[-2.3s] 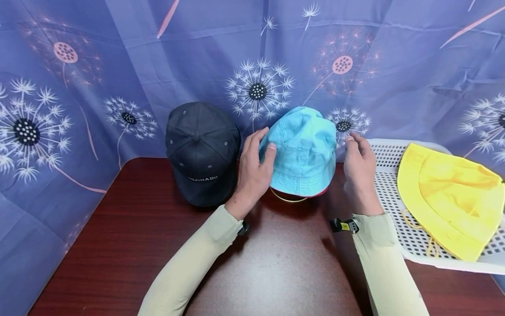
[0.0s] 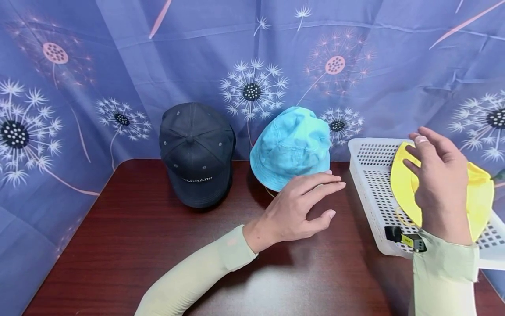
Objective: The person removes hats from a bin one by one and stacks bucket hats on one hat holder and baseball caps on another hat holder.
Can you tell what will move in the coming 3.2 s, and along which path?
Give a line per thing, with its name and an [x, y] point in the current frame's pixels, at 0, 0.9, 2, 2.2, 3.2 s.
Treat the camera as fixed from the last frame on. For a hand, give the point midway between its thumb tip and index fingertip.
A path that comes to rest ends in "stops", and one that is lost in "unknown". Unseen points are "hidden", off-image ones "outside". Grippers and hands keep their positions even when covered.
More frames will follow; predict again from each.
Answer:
yellow bucket hat: [442, 193] [442, 193] [440, 194] [439, 194] [423, 193]
left hand: [342, 199] [364, 215] [400, 241] [405, 244] [401, 249]
right hand: [423, 132] [468, 149] [491, 170] [492, 175] [466, 178]

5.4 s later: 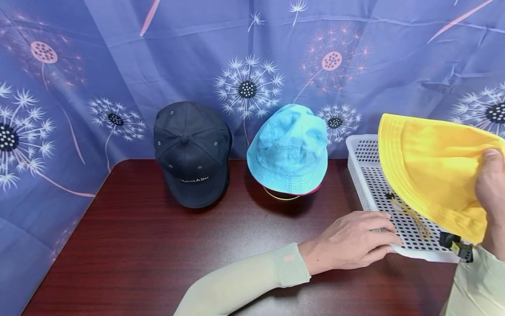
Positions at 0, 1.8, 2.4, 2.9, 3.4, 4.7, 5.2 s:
yellow bucket hat: [438, 170] hidden [418, 153] [398, 151] [373, 149] [331, 147] [332, 148]
left hand: [398, 246] [368, 211] [337, 175] [328, 172] [323, 176] [306, 168] [300, 163]

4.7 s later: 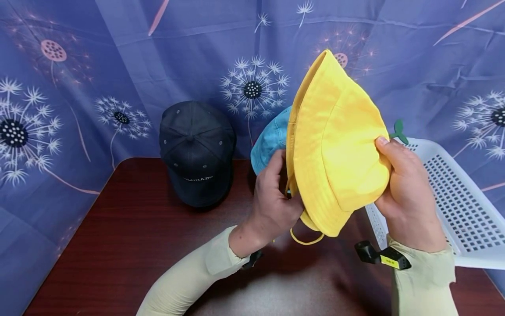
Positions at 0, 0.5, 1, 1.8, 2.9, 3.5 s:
yellow bucket hat: [338, 147] [338, 148] [333, 154] [327, 167] [321, 151] [330, 145]
left hand: [312, 168] [306, 163] [304, 160] [299, 158] [314, 178] [297, 173]

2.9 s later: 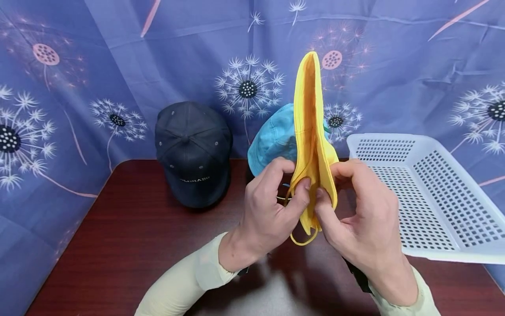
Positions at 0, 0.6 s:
yellow bucket hat: [314, 149] [324, 143]
left hand: [308, 177] [291, 172]
right hand: [327, 183] [354, 173]

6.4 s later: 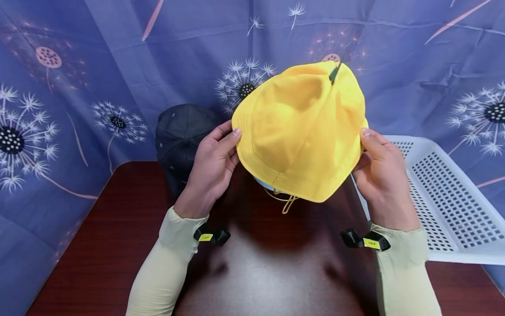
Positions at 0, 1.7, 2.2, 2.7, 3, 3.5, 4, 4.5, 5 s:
yellow bucket hat: [301, 130] [296, 131] [295, 138] [292, 144] [292, 146] [290, 149] stops
left hand: [243, 124] [253, 137] [254, 142] [253, 145] [252, 147] [254, 151] [256, 154] stops

